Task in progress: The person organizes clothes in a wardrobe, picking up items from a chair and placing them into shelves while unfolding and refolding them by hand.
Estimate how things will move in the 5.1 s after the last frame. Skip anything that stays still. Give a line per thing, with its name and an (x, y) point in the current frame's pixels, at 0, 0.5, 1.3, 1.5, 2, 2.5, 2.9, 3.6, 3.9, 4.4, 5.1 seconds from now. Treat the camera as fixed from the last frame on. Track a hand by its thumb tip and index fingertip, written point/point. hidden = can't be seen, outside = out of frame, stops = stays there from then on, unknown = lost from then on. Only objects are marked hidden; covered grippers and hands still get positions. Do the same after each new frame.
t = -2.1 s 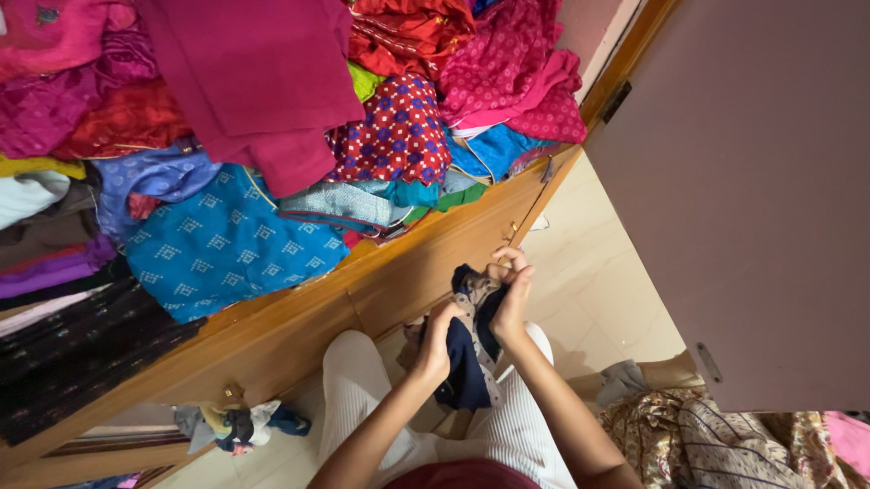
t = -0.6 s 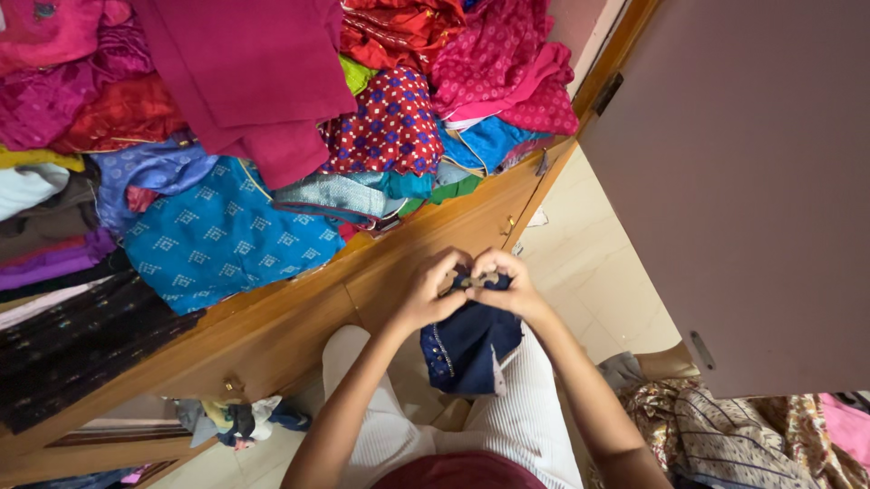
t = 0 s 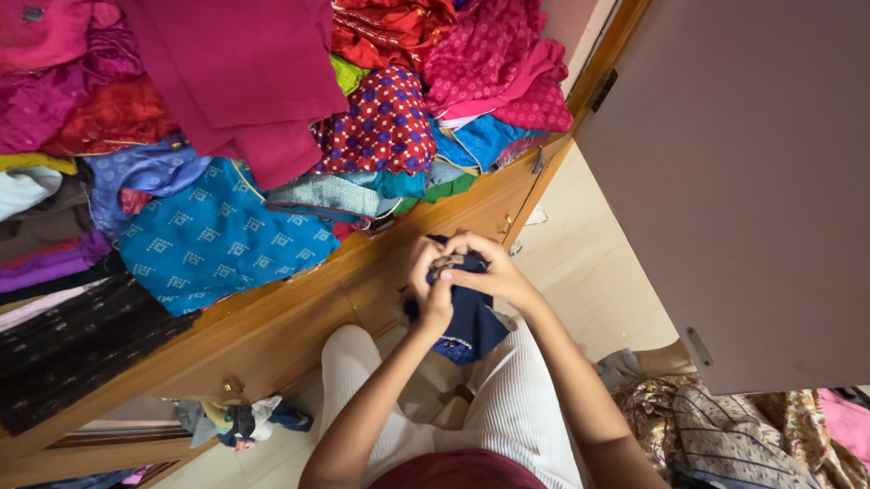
navy and beige dotted garment: (459, 310) (386, 295) (429, 339) (439, 353) (431, 324) (419, 313) (450, 269) (474, 304) (446, 315) (479, 258) (502, 273)
left hand: (452, 267)/(442, 261) (445, 235)/(438, 232) (449, 302)/(452, 287) (456, 302)/(450, 293) (414, 281)/(404, 273) (398, 259)/(386, 261) (378, 245)/(377, 244) (429, 279)/(422, 279) (397, 255)/(401, 262) (509, 303)/(500, 303) (439, 286)/(419, 263)
right hand: (448, 274)/(449, 254) (382, 326)/(439, 290) (488, 310)/(494, 267) (457, 313)/(454, 280) (464, 295)/(465, 283) (444, 318)/(455, 298) (508, 250)/(517, 221) (478, 243)/(483, 214) (471, 254)/(476, 261) (489, 320)/(486, 278) (537, 234)/(535, 220)

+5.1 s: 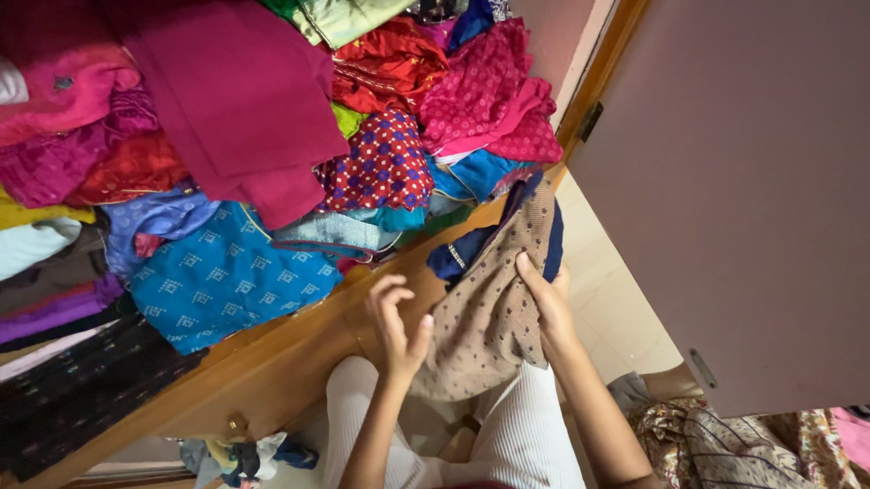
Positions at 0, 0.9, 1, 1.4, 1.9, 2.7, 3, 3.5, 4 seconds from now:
navy and beige dotted garment: (492, 296) (485, 317) (479, 320) (458, 332) (450, 337) (485, 36) (429, 12) (434, 65) (439, 79)
left hand: (433, 313)/(412, 292) (473, 338)/(473, 316) (456, 328)/(465, 324) (450, 335)/(454, 321) (436, 346)/(439, 295) (514, 183)/(493, 91) (503, 132)/(471, 49) (448, 25)/(449, 33) (460, 20)/(449, 33)
right hand: (521, 256)/(518, 244) (484, 243)/(467, 237) (472, 252)/(505, 218) (495, 352)/(463, 277) (473, 337)/(450, 269) (503, 63)/(513, 24) (459, 85)/(471, 24) (449, 101)/(433, 41) (437, 105)/(435, 67)

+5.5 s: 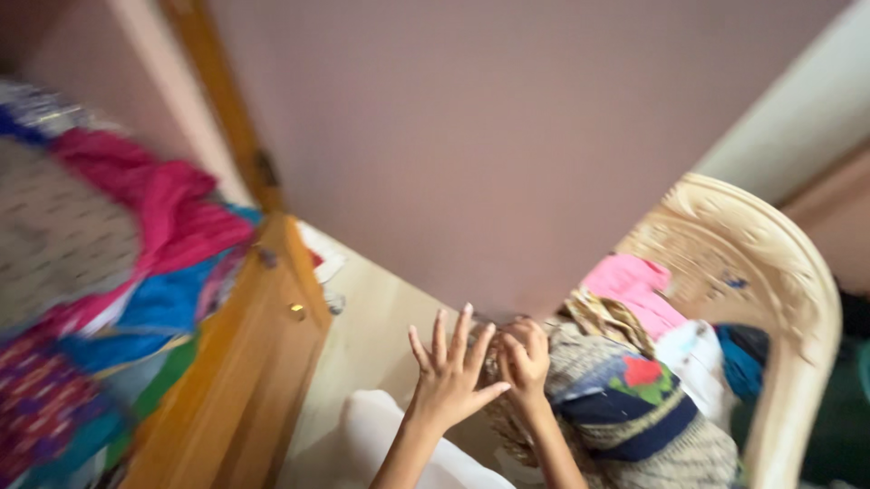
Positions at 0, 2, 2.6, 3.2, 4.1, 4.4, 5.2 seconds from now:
pink drawstring pants: (633, 291) (860, 207) (690, 381) (658, 363) (715, 295) (713, 304) (328, 343)
left hand: (506, 387)/(487, 325) (643, 398)/(606, 328) (579, 382)/(587, 377) (557, 373)/(545, 350) (557, 362)/(558, 347) (555, 396)/(544, 336) (349, 462)/(319, 436)
right hand: (503, 338)/(506, 332) outside (559, 468)/(568, 436) (532, 455)/(539, 430) (840, 247)/(822, 232) (730, 288)/(714, 271) (325, 263)/(319, 251)

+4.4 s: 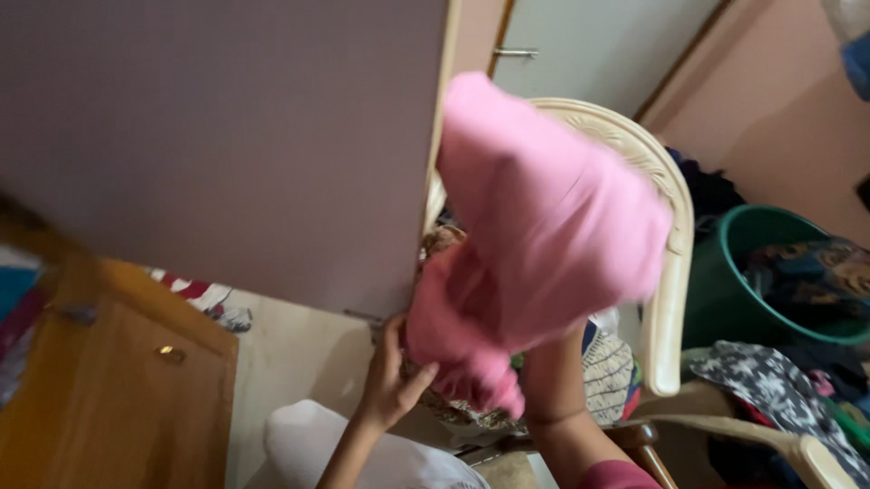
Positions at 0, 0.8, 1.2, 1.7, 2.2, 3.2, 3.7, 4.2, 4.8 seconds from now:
pink drawstring pants: (523, 238) (188, 374) outside (53, 435) (147, 461) outside outside outside outside
left hand: (426, 365)/(408, 310) outside/(222, 486) (253, 483)/outside outside outside outside outside outside outside
right hand: (557, 210)/(544, 198) (103, 327)/(102, 312) outside outside (62, 361)/(37, 388) (224, 455)/(208, 467) (221, 369)/(220, 369) (183, 172)/(175, 179) outside/(5, 145)

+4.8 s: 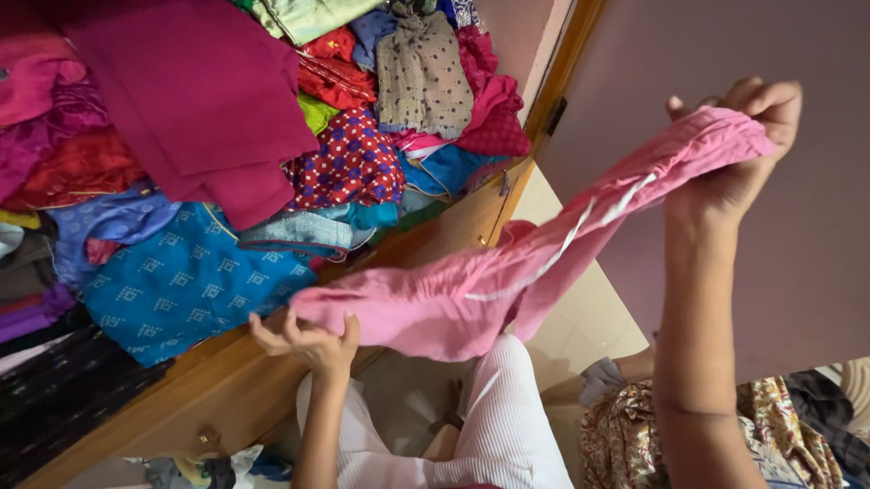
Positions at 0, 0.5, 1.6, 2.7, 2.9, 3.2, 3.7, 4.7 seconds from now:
pink drawstring pants: (510, 272) (531, 214) (456, 354) (436, 393) (444, 381) (432, 324) (447, 327) (413, 330)
left hand: (356, 309)/(292, 309) (405, 300)/(394, 291) (357, 267)/(383, 273) (430, 314)/(453, 321) (426, 302)/(444, 303) (393, 279)/(400, 278) (436, 310)/(432, 300) (363, 292)/(359, 282)
right hand: (759, 84)/(745, 111) (676, 11)/(682, 21) (521, 300)/(505, 293) (433, 320)/(454, 249) (439, 296)/(470, 231) (490, 343)/(487, 321) (437, 400)/(420, 351) (432, 414)/(439, 351)

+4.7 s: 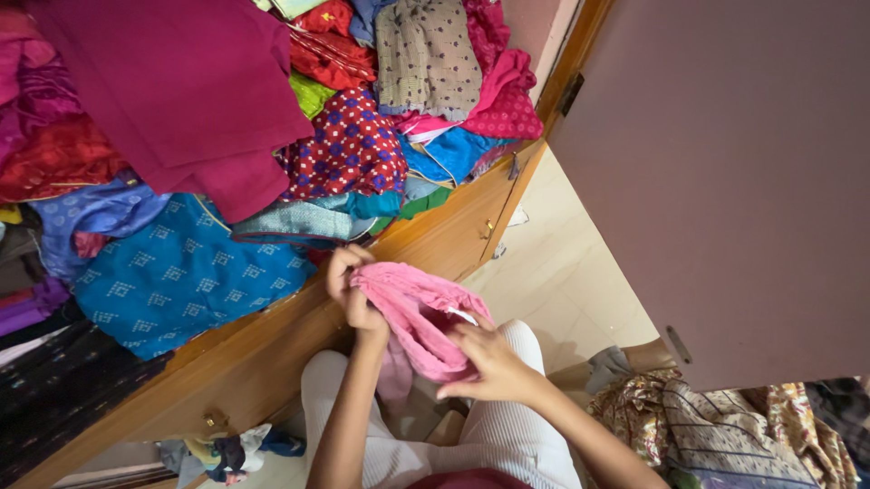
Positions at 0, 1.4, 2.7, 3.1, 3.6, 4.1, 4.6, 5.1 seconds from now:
pink drawstring pants: (419, 315) (457, 219) (456, 263) (473, 233) (496, 166) (522, 150) (597, 211) (552, 172)
left hand: (365, 279)/(361, 269) (338, 173)/(333, 158) (418, 186)/(412, 151) (447, 165)/(435, 130) (487, 278)/(459, 247) (474, 294)/(462, 289) (447, 262)/(431, 225) (459, 305)/(476, 299)
right hand: (443, 397)/(447, 335) (587, 176)/(598, 160) (498, 221)/(516, 128) (478, 195)/(501, 132) (506, 116)/(522, 31) (564, 92)/(583, 13) (661, 165)/(702, 121) outside

